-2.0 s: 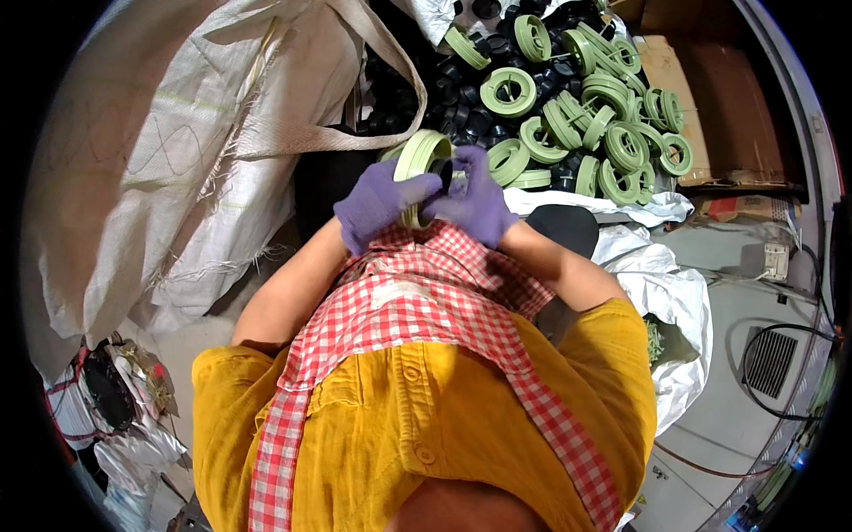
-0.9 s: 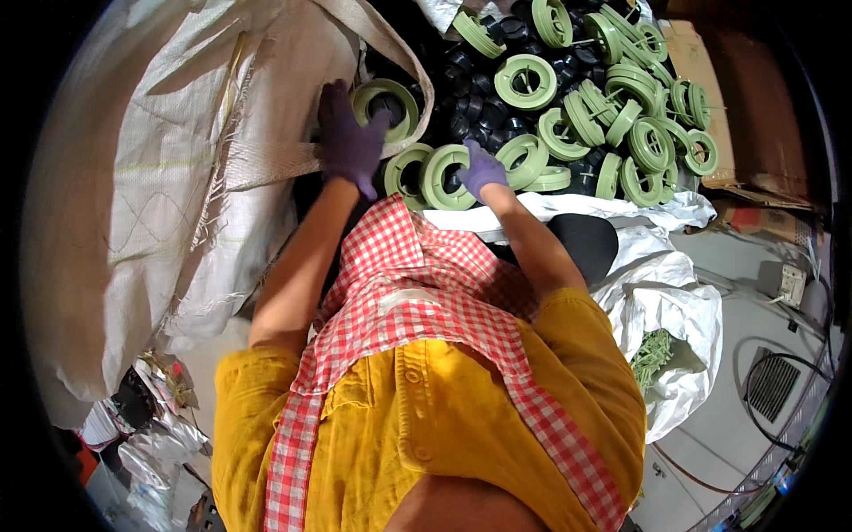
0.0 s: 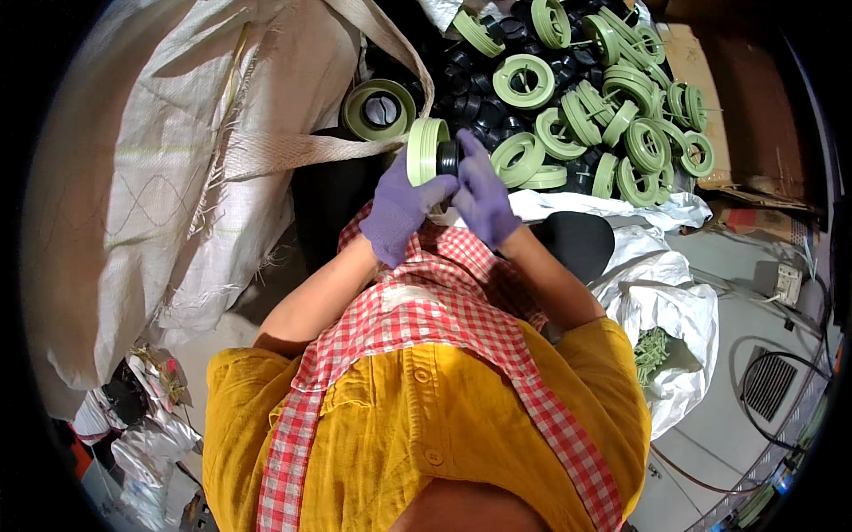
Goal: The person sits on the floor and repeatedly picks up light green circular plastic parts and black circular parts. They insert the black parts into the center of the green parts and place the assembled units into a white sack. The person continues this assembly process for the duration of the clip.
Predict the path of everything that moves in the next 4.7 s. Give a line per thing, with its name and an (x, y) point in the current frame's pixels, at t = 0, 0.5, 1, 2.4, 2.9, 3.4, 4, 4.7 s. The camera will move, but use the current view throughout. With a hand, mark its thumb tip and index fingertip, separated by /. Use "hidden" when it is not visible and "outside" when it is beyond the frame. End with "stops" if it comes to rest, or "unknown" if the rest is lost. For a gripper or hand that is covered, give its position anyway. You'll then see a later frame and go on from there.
light green plastic ring: (426, 152) (424, 165) (412, 162) (384, 100) (384, 100) (384, 100) (384, 100) hidden
light green plastic ring: hidden hidden hidden (418, 165) (438, 164) (440, 171) (428, 161) (395, 92)
light green plastic ring: (518, 158) (518, 158) (518, 158) (518, 158) (518, 158) (518, 158) (518, 158) (455, 163)
black round cap: (449, 157) (447, 178) (430, 170) (387, 97) (387, 97) (387, 97) (387, 97) hidden
black round cap: hidden hidden hidden (481, 135) (456, 169) (459, 189) (448, 175) (401, 87)
left hand: (447, 175)/(439, 149) (438, 207)/(431, 168) (428, 196)/(424, 162) (419, 165)/(427, 176) (450, 189)/(451, 171) (455, 208)/(451, 173) (439, 192)/(428, 159) (451, 157)/(455, 149)
right hand: (447, 185)/(456, 172) (435, 195)/(436, 173) (440, 187)/(453, 160) (482, 131)/(490, 123) (467, 156)/(470, 141) (453, 213)/(446, 179) (458, 173)/(450, 180) (500, 121)/(478, 120)

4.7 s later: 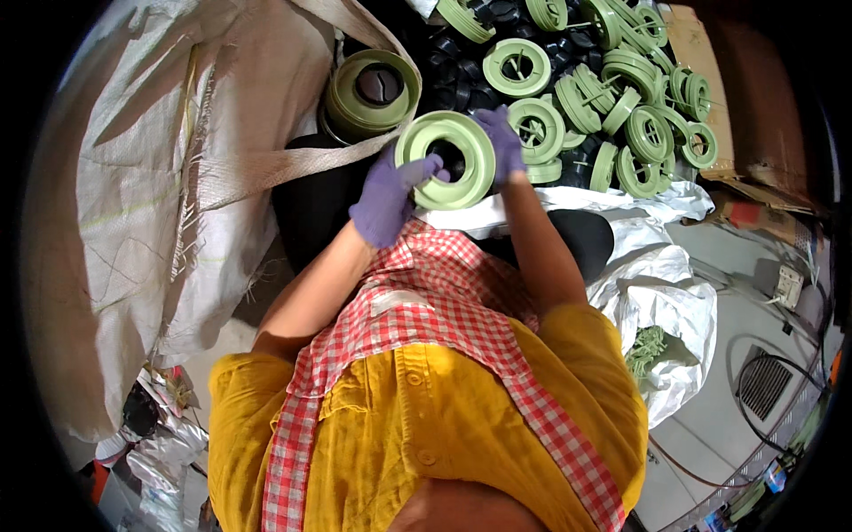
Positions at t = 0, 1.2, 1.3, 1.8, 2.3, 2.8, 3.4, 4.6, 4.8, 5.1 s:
light green plastic ring: (445, 160) (431, 162) (416, 193) (413, 194) (419, 151) (430, 141) (396, 79) hidden hidden hidden
black round cap: hidden (451, 187) (450, 185) (445, 177) (440, 170) (450, 157) (404, 68) hidden hidden hidden
left hand: (438, 163)/(443, 151) (440, 208)/(439, 179) (429, 201)/(440, 189) (428, 199)/(431, 189) (435, 205)/(425, 167) (443, 193)/(430, 152) (375, 86)/(375, 82) unknown
right hand: (492, 111)/(468, 110) (438, 228)/(428, 192) (438, 232)/(419, 208) (436, 237)/(423, 219) (448, 180)/(436, 167) (428, 176)/(431, 132) (391, 82)/(404, 43) unknown

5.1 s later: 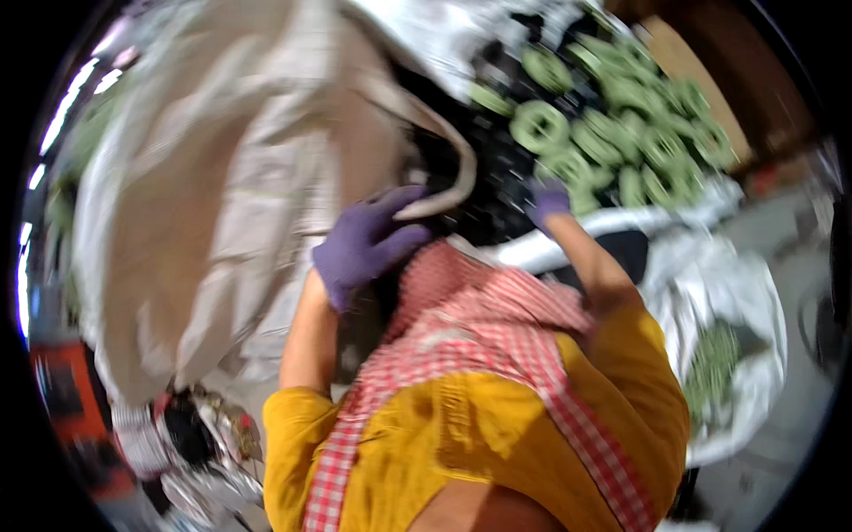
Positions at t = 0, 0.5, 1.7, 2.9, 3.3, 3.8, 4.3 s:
light green plastic ring: (562, 170) (560, 181) (510, 205) (509, 194) (509, 194) (509, 194) hidden
light green plastic ring: hidden hidden hidden (540, 122) (515, 185) (494, 204) (503, 205)
light green plastic ring: (539, 128) (539, 128) (539, 128) (539, 128) (539, 128) (539, 128) (535, 155)
left hand: (421, 251)/(420, 204) (470, 282)/(468, 252) (502, 208)/(500, 196) (496, 197)/(484, 176) (511, 191)/(513, 175) (480, 197)/(465, 188) (506, 180)/(487, 159)
right hand: (523, 205)/(528, 175) (553, 194)/(551, 183) (522, 216)/(519, 198) (554, 133)/(550, 119) (534, 208)/(522, 177) (579, 139)/(585, 134) (549, 158)/(565, 138)

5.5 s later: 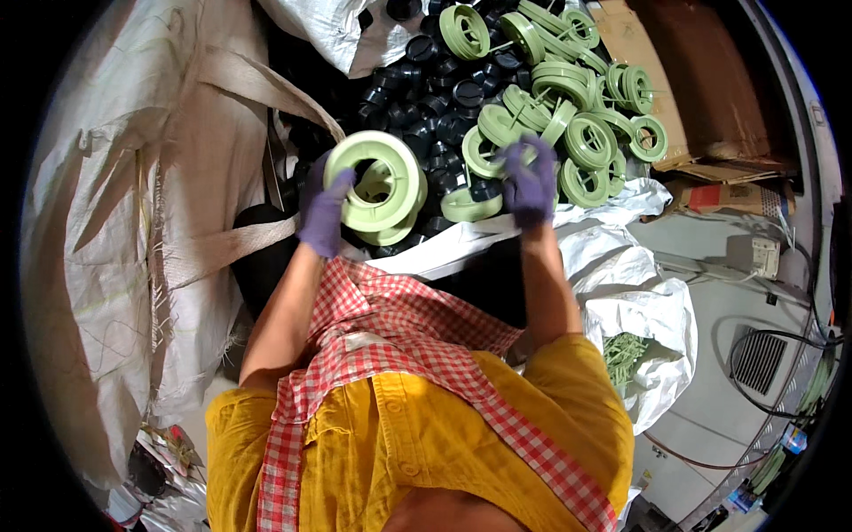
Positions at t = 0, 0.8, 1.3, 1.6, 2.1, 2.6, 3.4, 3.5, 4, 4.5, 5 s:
light green plastic ring: (373, 180) (359, 169) (359, 169) (359, 169) (359, 169) (359, 169) (359, 169) (359, 169) (359, 169) hidden hidden
light green plastic ring: (502, 126) (427, 188) (402, 207) (382, 209) (367, 205) (367, 205) hidden hidden hidden hidden hidden
light green plastic ring: (486, 152) (486, 152) (486, 152) (486, 152) (486, 152) (478, 137) (385, 214) (385, 211) (388, 214) (388, 221) (389, 227)
light green plastic ring: (470, 203) (470, 203) (470, 203) (470, 203) (470, 203) (470, 203) (470, 203) (470, 203) (467, 206) (416, 173) (406, 252)
bunch of green plastic sprues: hidden hidden hidden hidden hidden hidden hidden hidden hidden (515, 196) (576, 269)
left hand: (352, 178)/(349, 161) (409, 206)/(412, 176) (375, 179)/(388, 169) (372, 203)/(348, 171) (412, 206)/(403, 181) (425, 200)/(399, 159) (360, 195)/(361, 184) (356, 193)/(356, 175) (387, 219)/(375, 189) (402, 189)/(417, 174) (393, 211)/(398, 198)
right hand: (499, 156)/(505, 141) (467, 193)/(460, 162) (475, 210)/(460, 190) (513, 139)/(528, 127) (519, 137)/(526, 122) (490, 133)/(492, 130) (417, 218)/(406, 187) (432, 218)/(415, 193) (491, 212)/(489, 208) (496, 195)/(505, 162) (412, 299)/(415, 214)

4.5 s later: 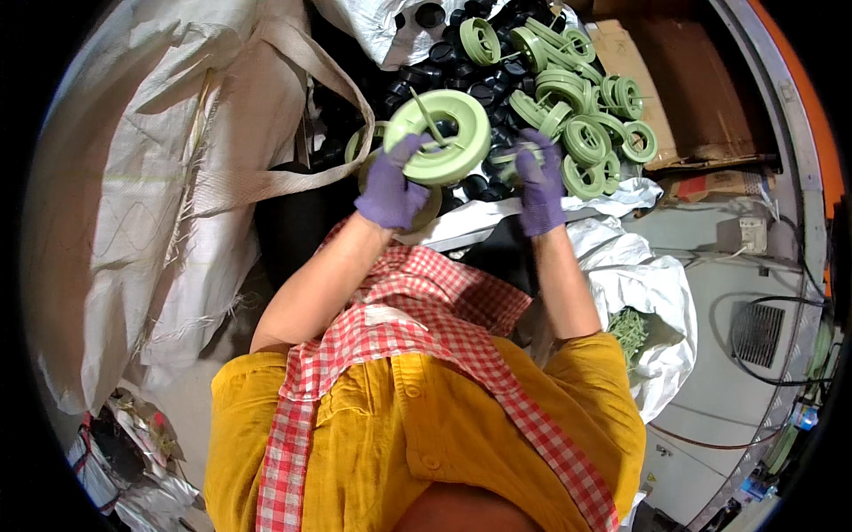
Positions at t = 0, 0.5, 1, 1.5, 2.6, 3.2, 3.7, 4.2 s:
light green plastic ring: (437, 136) (425, 194) (373, 129) (378, 144) hidden hidden hidden hidden
light green plastic ring: hidden hidden hidden hidden (385, 169) (435, 107) stops
light green plastic ring: hidden hidden hidden hidden (594, 132) (591, 128) (473, 165) (379, 100)
bunch of green plastic sprues: (519, 157) (576, 223) (616, 282) hidden hidden hidden hidden hidden
left hand: (423, 151)/(436, 141) (415, 168)/(418, 163) (365, 120)/(385, 117) (373, 151)/(364, 134) (359, 121)/(394, 118) (469, 155)/(467, 138) (458, 163)/(467, 151) (367, 115)/(343, 102)
right hand: (504, 154)/(510, 131) (436, 226)/(438, 161) (597, 270)/(621, 264) (662, 317)/(667, 321) (532, 158)/(529, 147) (569, 145)/(604, 132) (468, 193)/(477, 152) (556, 110)/(574, 125)

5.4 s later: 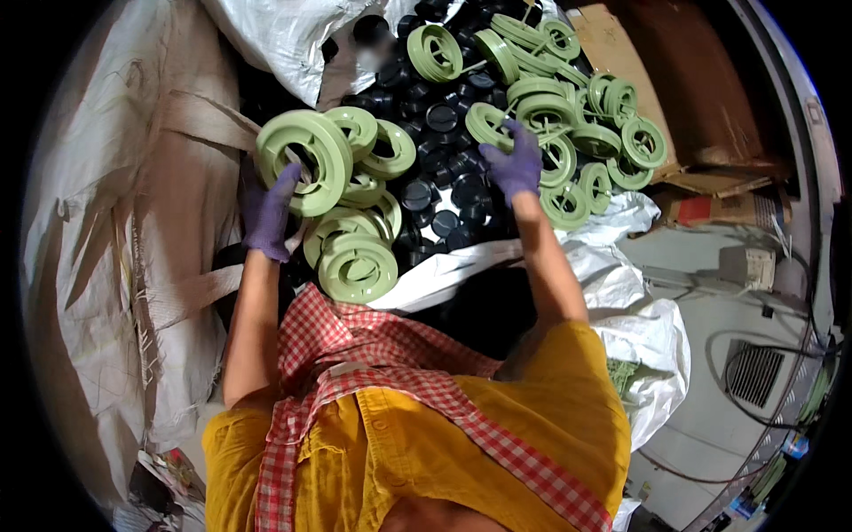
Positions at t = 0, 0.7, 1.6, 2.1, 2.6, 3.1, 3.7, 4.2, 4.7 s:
light green plastic ring: (304, 162) (296, 190) hidden hidden hidden hidden hidden hidden hidden
light green plastic ring: (490, 128) (419, 243) (290, 187) (267, 203) stops
light green plastic ring: (434, 53) (434, 53) (434, 53) (438, 91) (350, 215) (271, 169) (272, 172) (272, 163) (260, 219)
light green plastic ring: (357, 269) (357, 269) (357, 269) (357, 269) (357, 269) (357, 269) (357, 269) (357, 269) (363, 222)
black round cap: hidden hidden hidden hidden hidden hidden hidden (444, 142) (388, 223)
bunch of green plastic sprues: hidden hidden (484, 75) (531, 177) (570, 305) hidden hidden hidden hidden
left hand: (290, 166)/(288, 153) (407, 238)/(403, 201) (281, 188)/(267, 172) (357, 190)/(344, 163) (305, 192)/(338, 170) (308, 183)/(275, 152) (311, 203)/(269, 164) (310, 187)/(270, 149) (377, 278)/(354, 237)
right hand: (478, 151)/(501, 121) (456, 231)/(436, 202) (450, 77)/(478, 57) (420, 112)/(447, 85) (566, 320)/(586, 294) (652, 353)/(657, 355) (415, 72)/(443, 52) (441, 161)/(449, 124) (385, 238)/(420, 185)

